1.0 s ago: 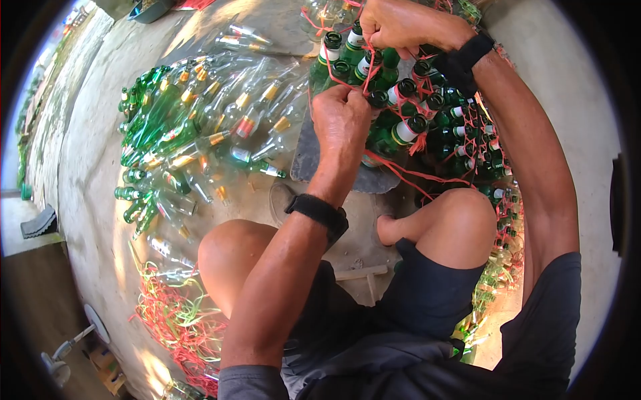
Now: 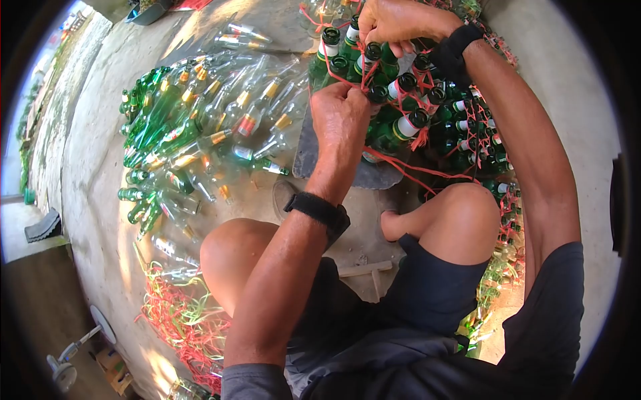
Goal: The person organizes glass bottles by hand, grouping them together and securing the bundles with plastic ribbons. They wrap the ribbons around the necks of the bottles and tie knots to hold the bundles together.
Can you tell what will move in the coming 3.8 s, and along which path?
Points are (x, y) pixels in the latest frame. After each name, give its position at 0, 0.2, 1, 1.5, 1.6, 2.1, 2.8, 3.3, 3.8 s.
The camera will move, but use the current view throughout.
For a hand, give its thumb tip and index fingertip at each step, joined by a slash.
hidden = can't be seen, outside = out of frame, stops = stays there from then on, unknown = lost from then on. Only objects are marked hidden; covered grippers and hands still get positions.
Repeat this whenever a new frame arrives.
red plastic ribbon: (363, 84) (362, 86) (359, 91) (356, 90) (356, 91) (348, 86) (339, 131) (341, 105) (326, 104)
left hand: (355, 91)/(366, 96) (355, 92)/(365, 96) (355, 92)/(355, 96) (347, 93)/(348, 94) (347, 95)/(347, 97) (333, 94)/(331, 97) (324, 73)/(328, 71) (339, 44)/(340, 47) (327, 49)/(325, 49)
right hand: (372, 38)/(372, 45) (372, 39)/(368, 46) (368, 72)/(373, 42) (365, 95)/(381, 41) (363, 94)/(381, 47) (364, 85)/(377, 57) (367, 83)/(378, 59) (374, 81)/(379, 64) (375, 85)/(380, 63)

